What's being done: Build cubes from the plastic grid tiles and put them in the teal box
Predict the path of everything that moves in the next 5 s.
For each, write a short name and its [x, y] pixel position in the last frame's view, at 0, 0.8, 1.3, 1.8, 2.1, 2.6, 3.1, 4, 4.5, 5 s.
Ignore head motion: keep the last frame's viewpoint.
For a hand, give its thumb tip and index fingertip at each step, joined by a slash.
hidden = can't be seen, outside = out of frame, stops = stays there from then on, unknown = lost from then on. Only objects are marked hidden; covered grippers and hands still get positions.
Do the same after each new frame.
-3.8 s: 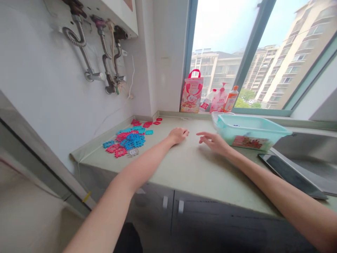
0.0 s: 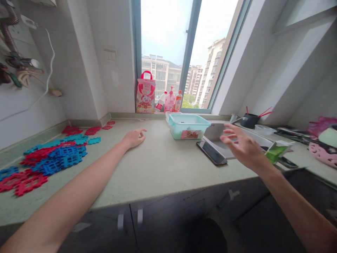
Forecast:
right hand: [220, 139]/[222, 130] [214, 155]/[209, 143] [214, 155]/[209, 144] [206, 148]/[205, 140] [199, 141]/[193, 142] [209, 138]/[206, 143] [208, 141]/[207, 146] [209, 146]/[206, 152] [208, 143]/[204, 147] [212, 143]/[208, 148]

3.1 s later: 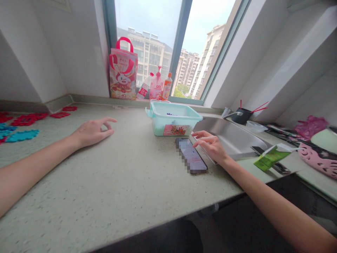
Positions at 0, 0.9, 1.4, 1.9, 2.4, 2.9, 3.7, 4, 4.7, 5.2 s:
right hand: [196, 141]/[193, 147] [196, 149]/[192, 156] [195, 143]/[189, 147] [200, 144]/[195, 149] [196, 164]/[189, 135] [195, 164]/[188, 136] [194, 151]/[189, 134] [194, 147]/[189, 134] [193, 147]/[188, 135] [197, 144]/[188, 146]

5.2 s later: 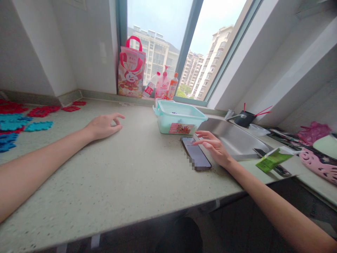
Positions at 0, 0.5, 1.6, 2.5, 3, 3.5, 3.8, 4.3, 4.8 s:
bunch of blue grid tiles: [7, 142] [7, 142] [7, 142] [7, 142] [7, 142] [7, 142] [7, 142] [19, 159] [113, 145]
left hand: [122, 126]/[124, 119] [123, 127]/[124, 119] [123, 126]/[124, 118] [122, 126]/[124, 119] [120, 129]/[124, 122] outside outside outside outside

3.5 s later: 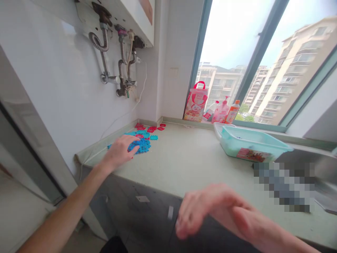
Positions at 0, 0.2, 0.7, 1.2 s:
bunch of blue grid tiles: [141, 145] [141, 145] [143, 150] [183, 154]
left hand: [141, 146]/[143, 141] [122, 150]/[123, 140] [123, 150]/[121, 143] [108, 157]/[112, 153]

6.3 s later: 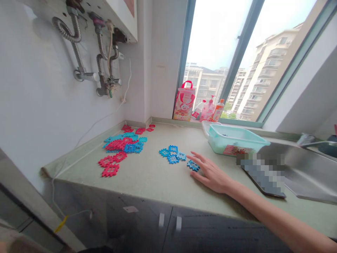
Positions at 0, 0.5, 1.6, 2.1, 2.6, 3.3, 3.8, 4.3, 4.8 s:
blue plastic grid tile: [193, 166] [174, 155] [190, 155] stops
bunch of blue grid tiles: [134, 148] [134, 148] [127, 144] [164, 151] [177, 153] stops
right hand: [191, 171]/[186, 156] [171, 161]/[165, 149] [127, 158]/[124, 150] [165, 163]/[160, 148] [271, 153]/[260, 149] [271, 172]/[261, 162] [271, 171]/[259, 163] [270, 174]/[259, 173] [270, 174]/[256, 169]

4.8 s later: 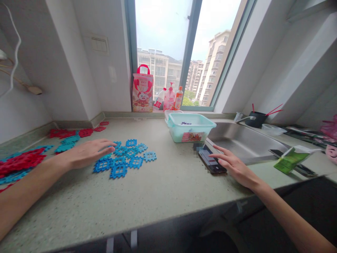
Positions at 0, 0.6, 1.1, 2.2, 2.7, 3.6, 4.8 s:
left hand: [115, 149]/[117, 146] [117, 150]/[120, 150] [118, 151]/[121, 149] [127, 152]/[129, 141] [120, 136]/[126, 138] [118, 144]/[120, 143] [111, 148]/[124, 145]
right hand: [219, 159]/[209, 156] [210, 163]/[217, 142] [207, 161]/[217, 144] [209, 157]/[216, 142] [200, 160]/[198, 148] [150, 147]/[144, 147] [153, 150]/[152, 149]

